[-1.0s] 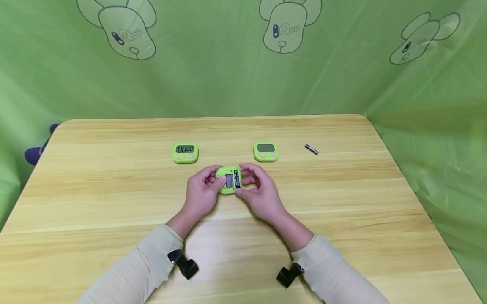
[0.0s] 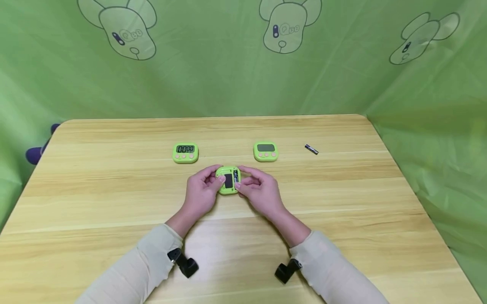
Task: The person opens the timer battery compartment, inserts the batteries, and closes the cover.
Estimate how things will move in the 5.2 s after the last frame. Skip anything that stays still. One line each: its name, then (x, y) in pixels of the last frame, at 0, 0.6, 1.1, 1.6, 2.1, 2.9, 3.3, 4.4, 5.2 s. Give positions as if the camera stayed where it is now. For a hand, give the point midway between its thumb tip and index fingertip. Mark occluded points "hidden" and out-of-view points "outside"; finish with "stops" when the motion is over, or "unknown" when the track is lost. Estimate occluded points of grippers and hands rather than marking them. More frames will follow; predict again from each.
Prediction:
green digital timer: (228, 180) (229, 180) (229, 180) (229, 180) (229, 180) (228, 181) (227, 181) (229, 164) (227, 152)
green battery cover: hidden (267, 180) (265, 181) (245, 180) (239, 179) (235, 181) (234, 180) hidden hidden
left hand: (236, 172) (236, 172) (236, 173) (237, 172) (236, 172) (234, 172) (234, 172) (232, 165) (229, 150)
right hand: (248, 177) (276, 179) (275, 181) (257, 176) (252, 174) (250, 178) (248, 177) (252, 161) (247, 151)

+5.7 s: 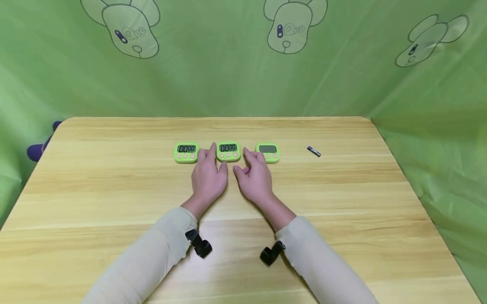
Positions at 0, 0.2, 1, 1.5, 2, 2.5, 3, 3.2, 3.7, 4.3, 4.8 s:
green digital timer: (268, 152) (268, 152) (268, 152) (268, 153) (268, 162) (266, 165) stops
left hand: (231, 152) (237, 160) (272, 160) (272, 156) (277, 158) (270, 160) stops
right hand: (251, 157) (258, 167) (288, 153) (286, 155) (285, 167) (288, 162) stops

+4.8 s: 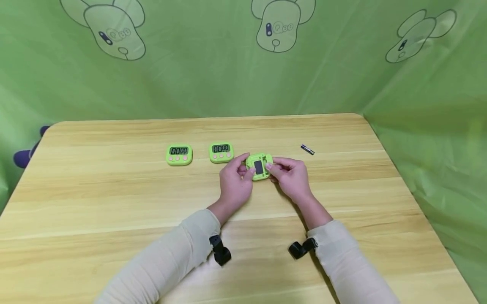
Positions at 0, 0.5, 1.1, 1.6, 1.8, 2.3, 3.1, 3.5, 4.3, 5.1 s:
black AAA battery: (307, 149) (307, 149) (307, 149) (307, 149) (307, 149) (307, 150) (303, 164) (284, 170) (268, 165) (267, 168)
green battery cover: (269, 163) (274, 162) (286, 166) (289, 169) (290, 169) (290, 169) (290, 169) hidden hidden hidden
right hand: (279, 163) (284, 162) (298, 166) (306, 162) (319, 155) (321, 152) (317, 159) (298, 165) (280, 165) (280, 173)

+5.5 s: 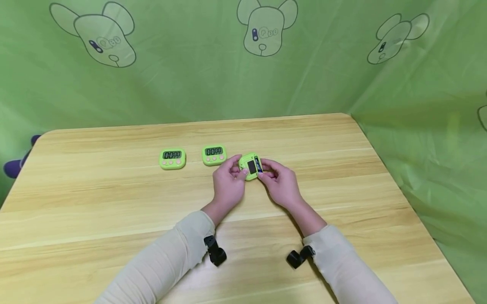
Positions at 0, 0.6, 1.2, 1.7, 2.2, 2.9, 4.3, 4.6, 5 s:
green battery cover: hidden hidden hidden (280, 165) (279, 168) (260, 165) (258, 166) (259, 165) hidden
right hand: (270, 166) (271, 170) (272, 169) (292, 164) (289, 165) (273, 162) (271, 164) (267, 170) (277, 159)

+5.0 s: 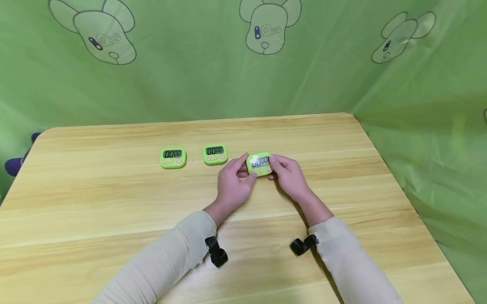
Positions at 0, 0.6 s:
right hand: (278, 159) (280, 149)

